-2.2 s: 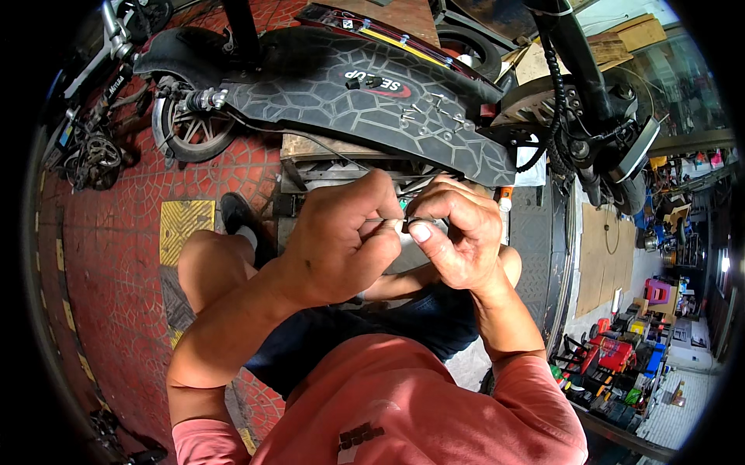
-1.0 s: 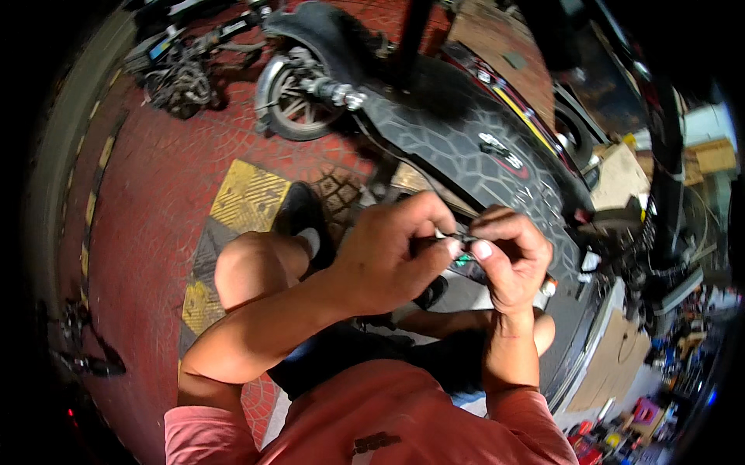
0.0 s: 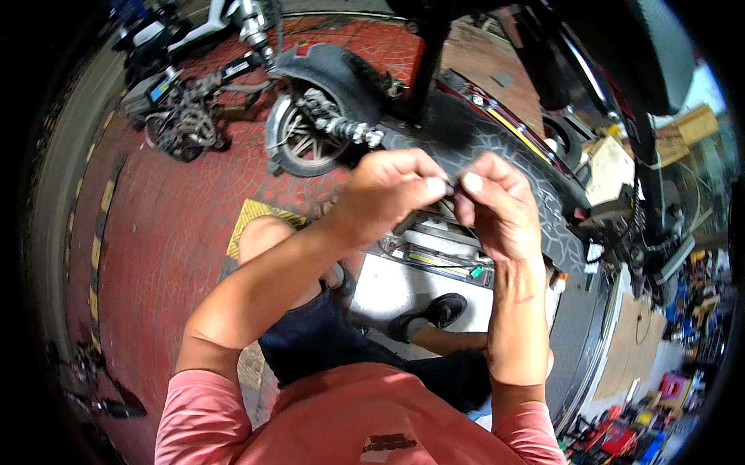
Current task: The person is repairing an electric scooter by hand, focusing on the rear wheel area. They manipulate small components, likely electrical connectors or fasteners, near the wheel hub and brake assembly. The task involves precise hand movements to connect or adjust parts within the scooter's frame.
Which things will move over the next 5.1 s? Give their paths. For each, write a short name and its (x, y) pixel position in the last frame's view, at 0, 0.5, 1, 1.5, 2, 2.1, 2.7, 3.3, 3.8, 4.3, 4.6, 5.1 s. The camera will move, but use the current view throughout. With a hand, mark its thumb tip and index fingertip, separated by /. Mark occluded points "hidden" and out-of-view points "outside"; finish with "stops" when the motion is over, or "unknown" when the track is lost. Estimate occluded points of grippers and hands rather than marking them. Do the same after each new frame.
black brake cable with metal end: (453, 186) (396, 164) (341, 127) (351, 125) (342, 125) (338, 126) (338, 128) (331, 115) (333, 114) (332, 104) (328, 105) (324, 103)
left hand: (440, 186)/(445, 189) (378, 159)/(388, 166) (329, 119)/(338, 124) (333, 108)/(339, 109) (327, 106)/(338, 105) (326, 107)/(335, 105) (321, 108)/(332, 109) (324, 106)/(330, 107) (326, 110)/(330, 114) (328, 103)/(330, 109) (317, 108)/(322, 111) (312, 108)/(319, 110)
right hand: (471, 180)/(468, 184) (405, 163)/(408, 147) (334, 99)/(338, 102) (353, 132)/(359, 135) (343, 128)/(350, 128) (339, 130)/(346, 130) (340, 132)/(344, 132) (329, 114)/(331, 101) (330, 116)/(324, 101) (330, 105)/(333, 99) (332, 107)/(338, 102) (327, 103)/(335, 101)

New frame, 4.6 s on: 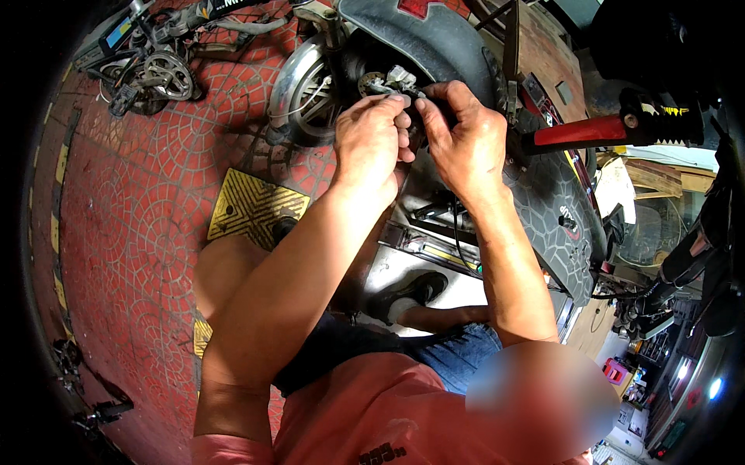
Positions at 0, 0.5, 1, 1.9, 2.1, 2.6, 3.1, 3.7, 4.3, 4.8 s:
black brake cable with metal end: (417, 96) (413, 93) (423, 134) (430, 152) (432, 152) (430, 147) stops
left hand: (398, 96)/(405, 103) (393, 96)/(400, 99) (433, 150)/(440, 158) (460, 171)/(469, 180) (460, 171)/(469, 179) (462, 167)/(465, 172) (464, 167)/(469, 174) (461, 161)/(465, 172) stops

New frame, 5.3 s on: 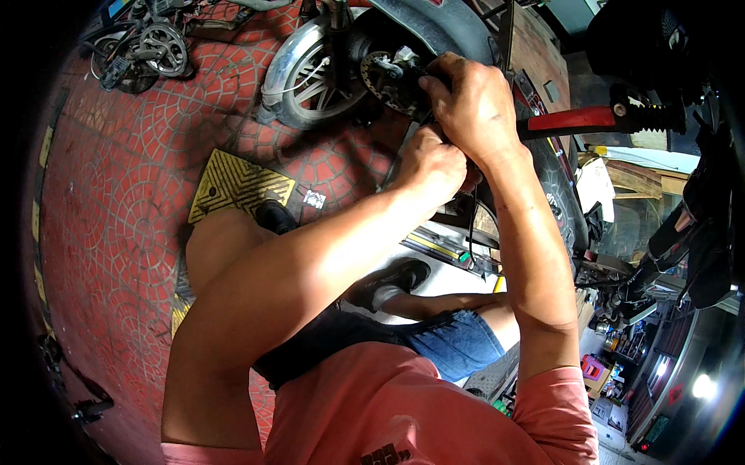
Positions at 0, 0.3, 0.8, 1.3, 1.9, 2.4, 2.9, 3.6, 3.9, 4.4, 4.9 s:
black brake cable with metal end: (430, 121) (431, 123) (434, 125) (435, 85) (428, 80) stops
left hand: (467, 139)/(475, 145) (465, 141)/(472, 147) (462, 141)/(471, 146) (415, 118)/(412, 112) (413, 76)/(427, 64) (421, 77)/(431, 64) stops
right hand: (426, 81)/(439, 75) (427, 81)/(439, 74) (434, 80)/(441, 76) (440, 86)/(438, 94) (435, 86)/(433, 94) (438, 81)/(433, 93) (437, 82)/(434, 95) (438, 82)/(435, 91) stops

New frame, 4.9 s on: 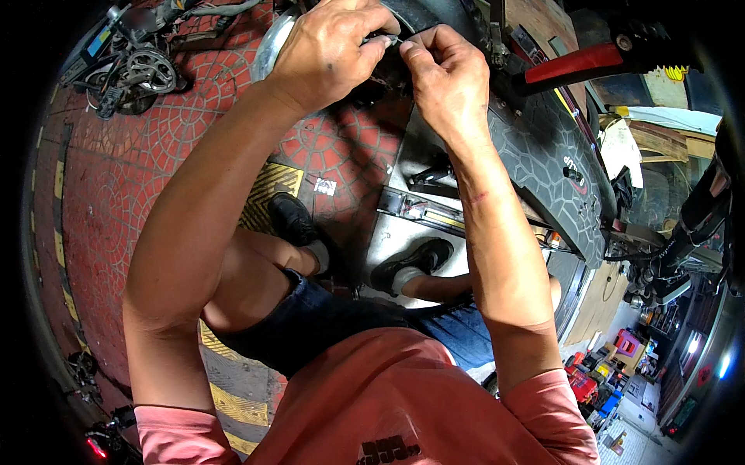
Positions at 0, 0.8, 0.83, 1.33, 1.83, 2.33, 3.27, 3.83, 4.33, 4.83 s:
black brake cable with metal end: (397, 41) (399, 40) (398, 40) (398, 41) (408, 39) (408, 79) (414, 87) (418, 88) (416, 75) (407, 73)
left hand: (388, 40)/(396, 28) (383, 39)/(396, 28) (382, 39)/(396, 28) (384, 40)/(389, 27) (389, 39)/(399, 29) (386, 80)/(393, 65) (401, 67)/(390, 100) (403, 81)/(398, 89) (400, 64)/(401, 75) (405, 54)/(396, 88)
right hand: (409, 45)/(412, 54) (410, 46)/(414, 54) (410, 46)/(414, 53) (409, 46)/(409, 54) (419, 44)/(421, 56) (422, 84)/(408, 100) (421, 96)/(428, 110) (422, 98)/(430, 96) (427, 73)/(422, 93) (417, 81)/(422, 97)

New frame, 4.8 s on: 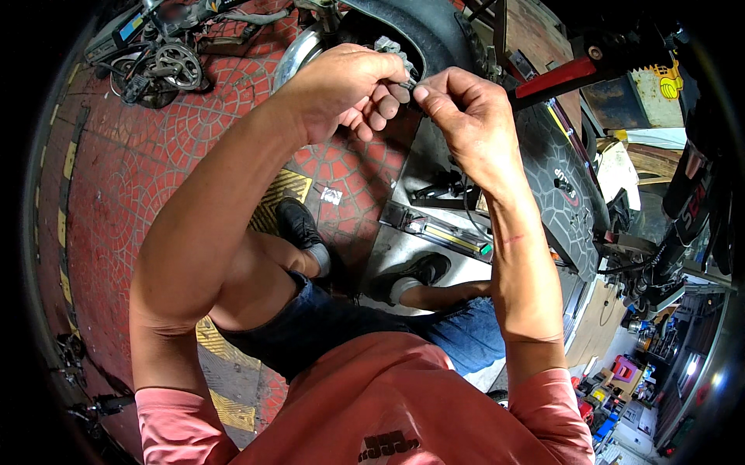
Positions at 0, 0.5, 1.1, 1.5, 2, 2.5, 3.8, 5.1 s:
black brake cable with metal end: (412, 85) (411, 90) (404, 87) (403, 87) (402, 80) (399, 64) (452, 76) (493, 172)
left hand: (411, 69)/(403, 97) (412, 72)/(406, 89) (404, 73)/(401, 85) (405, 71)/(398, 84) (399, 68)/(394, 79) (379, 47)/(388, 57) (469, 93)/(457, 90) (448, 78)/(464, 75)
right hand: (420, 91)/(424, 106) (416, 89)/(419, 97) (409, 88)/(414, 94) (410, 90)/(413, 92) (410, 83)/(413, 91) (404, 66)/(403, 71) (443, 32)/(436, 42) (424, 63)/(436, 47)

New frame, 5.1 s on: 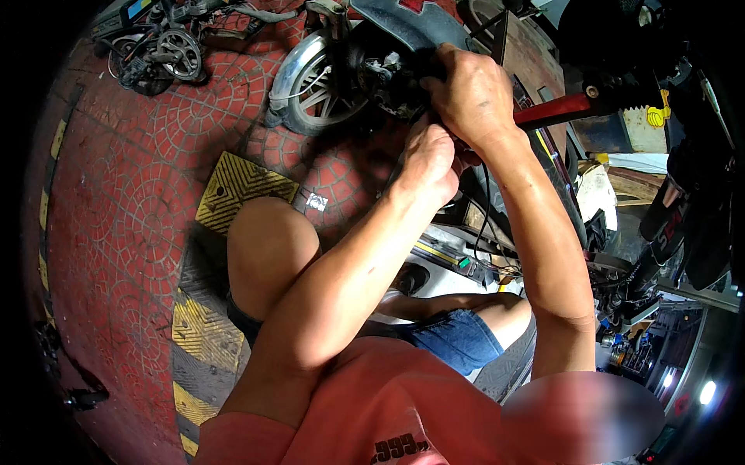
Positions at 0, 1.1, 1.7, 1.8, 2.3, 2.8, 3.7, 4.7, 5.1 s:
black brake cable with metal end: (483, 192) (474, 200) (473, 199) (474, 199) (472, 200) (469, 202) (466, 204) (472, 207) (472, 209)
left hand: (450, 99)/(465, 97) (437, 95)/(447, 94) stops
right hand: (430, 83)/(442, 68) (416, 81)/(422, 70) (419, 78)/(425, 74) (418, 79)/(425, 74) (416, 76)/(430, 75) (416, 79)/(426, 67) (414, 78)/(428, 70) (418, 76)/(427, 63) (417, 78)/(427, 71)

